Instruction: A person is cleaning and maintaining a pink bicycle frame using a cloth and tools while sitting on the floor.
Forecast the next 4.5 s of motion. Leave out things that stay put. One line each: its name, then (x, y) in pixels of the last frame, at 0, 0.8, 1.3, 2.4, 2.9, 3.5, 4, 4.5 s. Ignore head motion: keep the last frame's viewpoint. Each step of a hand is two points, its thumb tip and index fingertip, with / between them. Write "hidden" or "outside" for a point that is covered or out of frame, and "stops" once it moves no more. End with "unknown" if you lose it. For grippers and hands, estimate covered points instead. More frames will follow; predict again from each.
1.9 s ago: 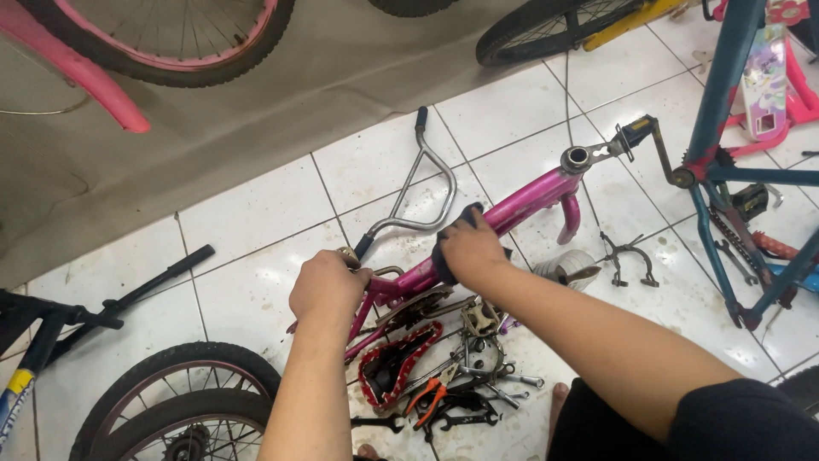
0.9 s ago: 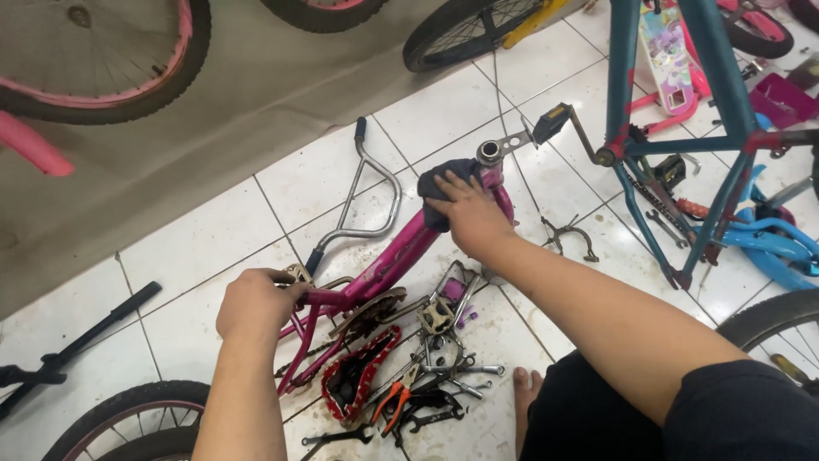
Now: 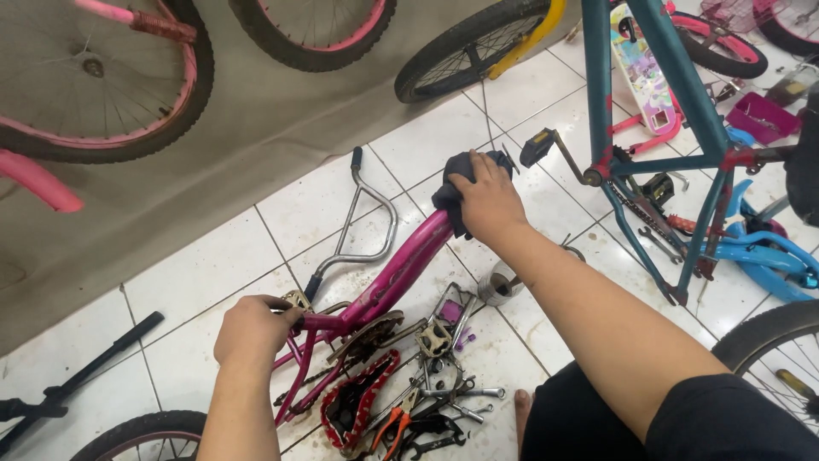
dark navy cloth: (461, 186) (458, 186) (459, 173) (488, 171) (491, 169) (539, 157) (528, 137) (525, 142)
right hand: (466, 199)/(453, 177) (469, 189)/(453, 170) (477, 175)/(460, 150) (498, 155)/(503, 147) (508, 160)/(511, 144) (586, 137)/(548, 133) (536, 125)/(531, 122) (538, 133)/(520, 141)

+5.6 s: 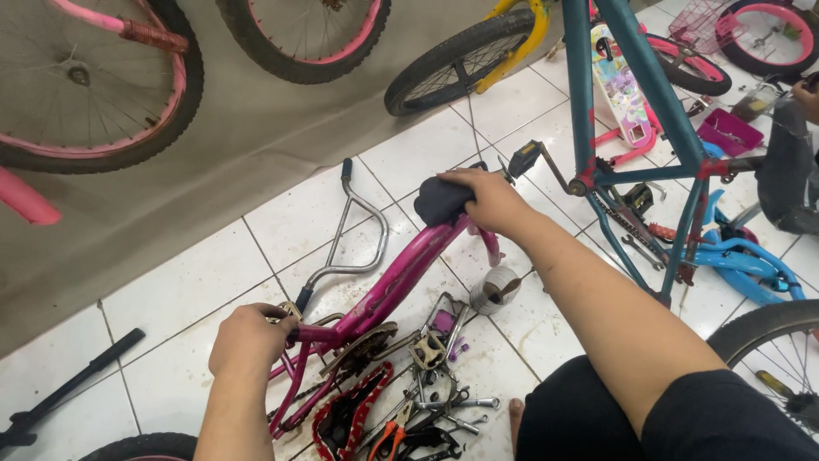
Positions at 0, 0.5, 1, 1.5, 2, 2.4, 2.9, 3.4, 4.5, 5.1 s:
dark navy cloth: (443, 200) (437, 187) (460, 150) (445, 199) (446, 202) (439, 195) (437, 199) (442, 201) (441, 200) (436, 195)
left hand: (295, 322)/(285, 319) (295, 326)/(283, 322) (296, 326)/(286, 322) (294, 325)/(285, 322) (295, 320)/(281, 317) (303, 341)/(232, 302) outside outside outside (282, 305)/(235, 289)
right hand: (476, 201)/(441, 177) (470, 197)/(445, 170) (487, 167)/(478, 132) (476, 202)/(453, 180) (483, 203)/(447, 179) (474, 200)/(449, 175) (473, 200)/(439, 183) (478, 201)/(444, 186) (477, 201)/(444, 183) (468, 200)/(443, 174)

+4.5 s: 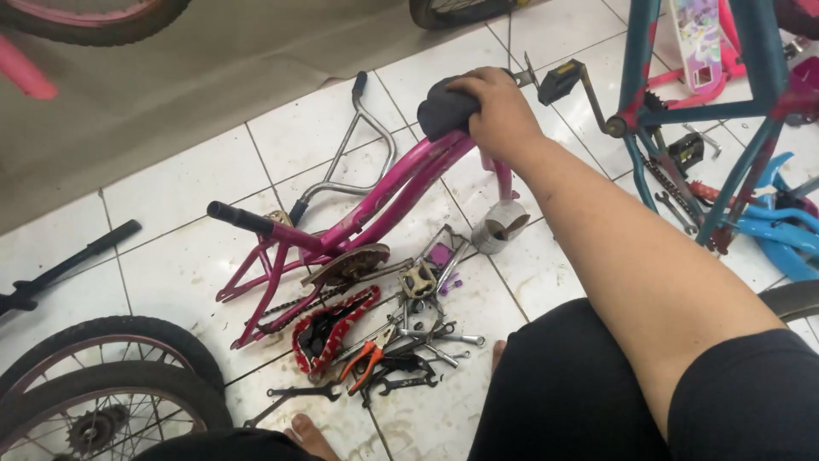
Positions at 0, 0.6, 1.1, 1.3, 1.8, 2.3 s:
left hand: outside (238, 191)/(187, 166) (249, 211)/(247, 210) (247, 213)/(245, 210) (247, 211)/(243, 208) (243, 206)/(241, 203)

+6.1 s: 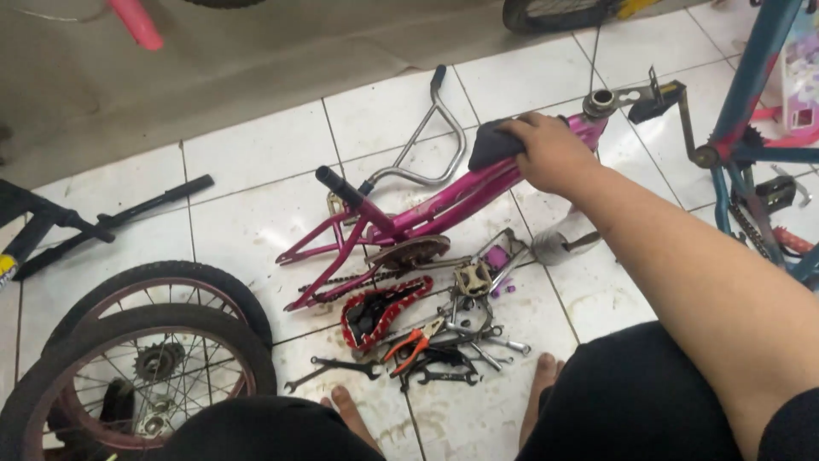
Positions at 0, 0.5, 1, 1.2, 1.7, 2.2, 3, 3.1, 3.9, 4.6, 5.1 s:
dark navy cloth: (495, 143) (425, 199) (419, 189) (390, 194) (362, 197) (357, 188) (364, 199) (352, 187) (346, 182) (354, 189) (359, 193)
pink bicycle frame: (447, 205) (467, 192) (467, 192) (467, 192) (455, 201) stops
right hand: (523, 157)/(500, 130) (446, 206)/(425, 184) (438, 197)/(429, 176) (394, 190)/(396, 178) (359, 201)/(357, 185) (352, 197)/(349, 173) (370, 206)/(361, 188) (358, 193)/(352, 169) (358, 192)/(366, 175) (356, 212)/(364, 182) (360, 207)/(362, 197)

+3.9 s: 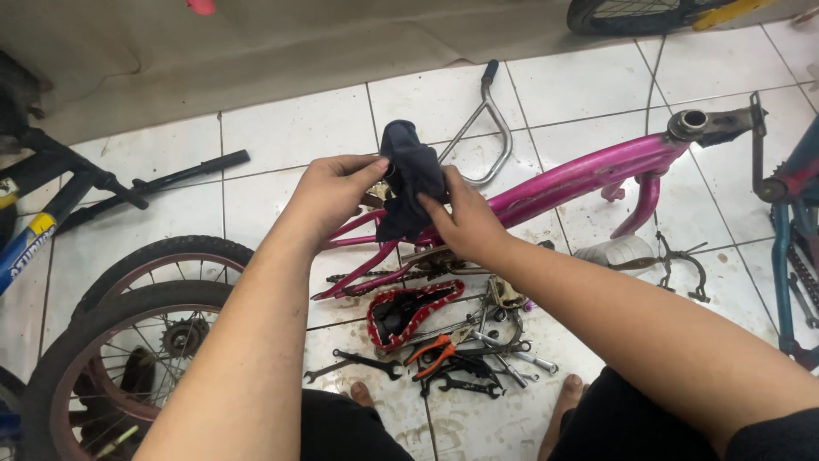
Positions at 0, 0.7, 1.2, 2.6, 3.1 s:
dark navy cloth: (408, 182) (411, 188) (416, 193) (458, 222) (410, 256)
left hand: (390, 159)/(381, 161) (389, 165)/(379, 162) (390, 164)/(382, 162) (400, 173)/(384, 166) (399, 172)/(385, 166)
right hand: (420, 194)/(429, 176) (412, 213)/(421, 182) (416, 208)/(417, 197) (456, 249)/(447, 237) (429, 258)/(410, 244)

